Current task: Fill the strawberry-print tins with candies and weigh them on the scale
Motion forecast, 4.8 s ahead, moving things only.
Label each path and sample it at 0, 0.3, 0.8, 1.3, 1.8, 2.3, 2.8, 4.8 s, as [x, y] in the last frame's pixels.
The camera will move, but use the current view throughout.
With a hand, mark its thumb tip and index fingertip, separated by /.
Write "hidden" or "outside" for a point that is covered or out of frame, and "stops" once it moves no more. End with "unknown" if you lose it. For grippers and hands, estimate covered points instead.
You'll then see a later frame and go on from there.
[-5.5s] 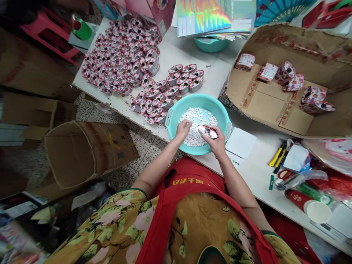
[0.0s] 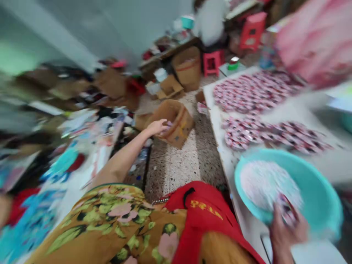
strawberry-print tin: hidden [289, 212] outside outside outside outside outside outside
left hand: [166, 128]/[165, 123] [233, 174]/[236, 173] [255, 180]/[259, 174] [293, 212]/[288, 207] [265, 198]/[265, 195] [253, 193]/[250, 185] [257, 163]/[256, 164] unknown

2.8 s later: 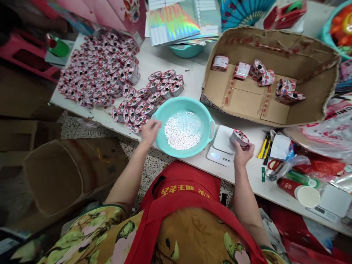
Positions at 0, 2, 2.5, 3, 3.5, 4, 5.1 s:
strawberry-print tin: [240, 139] [232, 141] stops
strawberry-print tin: [293, 97] [293, 97] [293, 97] [296, 92] [263, 157] [262, 156] [260, 159]
right hand: [235, 140]/[244, 143] [227, 143]/[233, 140] [289, 97]/[298, 90] [288, 100]/[301, 95] [264, 160]/[268, 155] [262, 159]/[265, 155] [259, 162]/[261, 159]

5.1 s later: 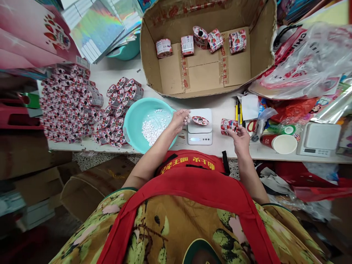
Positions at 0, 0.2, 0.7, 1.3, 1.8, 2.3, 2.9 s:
left hand: [190, 113]/[190, 114] [185, 118]/[186, 117] [193, 120]/[191, 122] [186, 119]/[187, 116] [189, 120]/[190, 119] [198, 118]/[199, 116] [199, 122]/[200, 121]

